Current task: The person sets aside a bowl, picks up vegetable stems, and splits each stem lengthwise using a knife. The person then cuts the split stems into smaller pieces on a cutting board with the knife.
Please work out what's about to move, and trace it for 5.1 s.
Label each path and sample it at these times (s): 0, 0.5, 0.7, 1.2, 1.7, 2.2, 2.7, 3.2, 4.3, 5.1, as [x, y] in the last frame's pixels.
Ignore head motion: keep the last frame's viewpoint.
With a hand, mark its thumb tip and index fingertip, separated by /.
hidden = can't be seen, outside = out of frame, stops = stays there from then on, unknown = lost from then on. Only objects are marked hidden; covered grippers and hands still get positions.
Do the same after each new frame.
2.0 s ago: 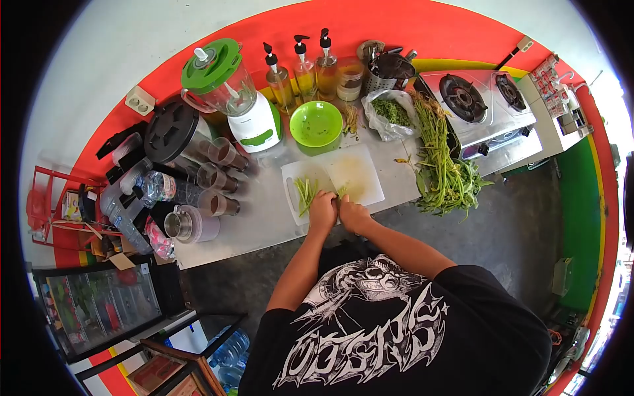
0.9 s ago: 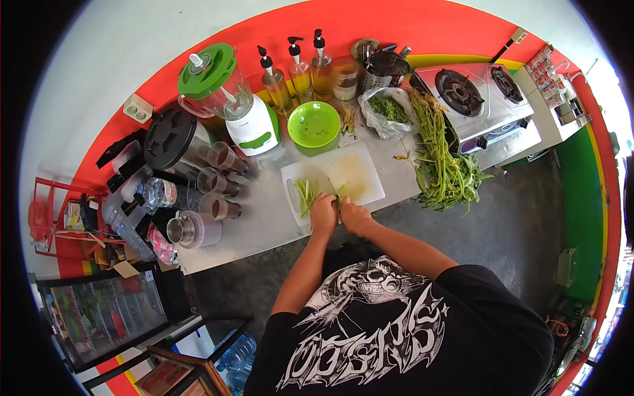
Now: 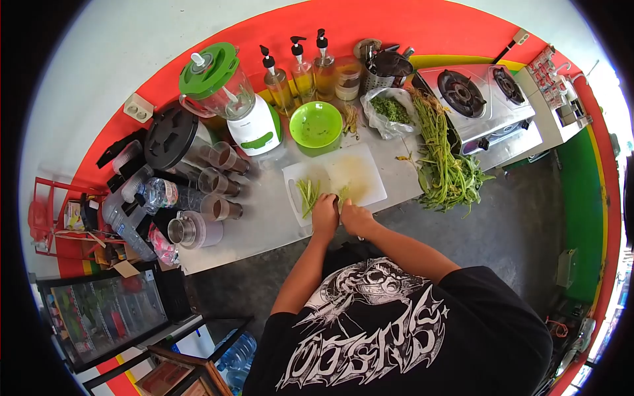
kitchen knife: [336, 194] [336, 193] [336, 193] [336, 194] [335, 193] [336, 197] [334, 194] [335, 198] [333, 197] [352, 188]
green vegetable stem: [341, 197] [340, 196] [341, 196] [339, 196] [339, 195] [340, 196] [339, 196] [340, 197] [339, 197] [311, 197]
left hand: [335, 200]/[336, 199] [335, 203]/[337, 201] [336, 203]/[337, 201] [335, 202]/[335, 201] [335, 203]/[336, 202] [335, 202]/[336, 201] [335, 205]/[335, 204] [335, 205]/[335, 205] [332, 207]/[332, 206] [322, 214]/[322, 207]
right hand: [347, 219]/[349, 209] [347, 218]/[349, 208] [346, 216]/[349, 208] [347, 220]/[349, 210] [346, 217]/[348, 206] [348, 223]/[351, 214] [346, 219]/[348, 209] [348, 222]/[350, 214] [347, 223]/[349, 215] [364, 213]/[367, 206]

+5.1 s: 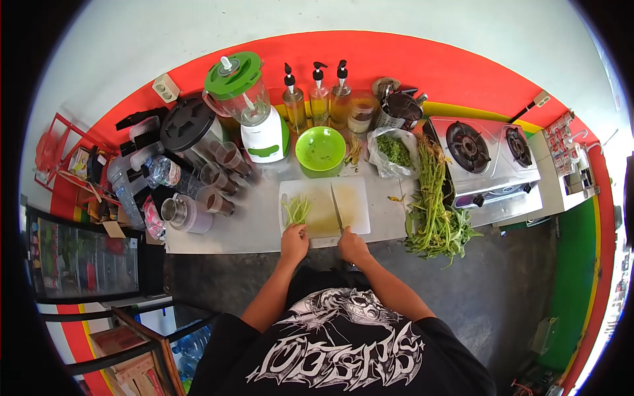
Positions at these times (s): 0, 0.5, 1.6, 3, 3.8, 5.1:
kitchen knife: [339, 216] [348, 208] [339, 214] [337, 220] [333, 220] [331, 217]
left hand: [305, 233]/[306, 227] [301, 224]/[299, 220] [327, 223]/[330, 216] [328, 226]/[331, 217] stops
right hand: [345, 241]/[349, 236] [356, 231]/[360, 227] [342, 238]/[350, 234] [342, 244]/[347, 239] [339, 246]/[342, 238] [336, 242]/[341, 238]

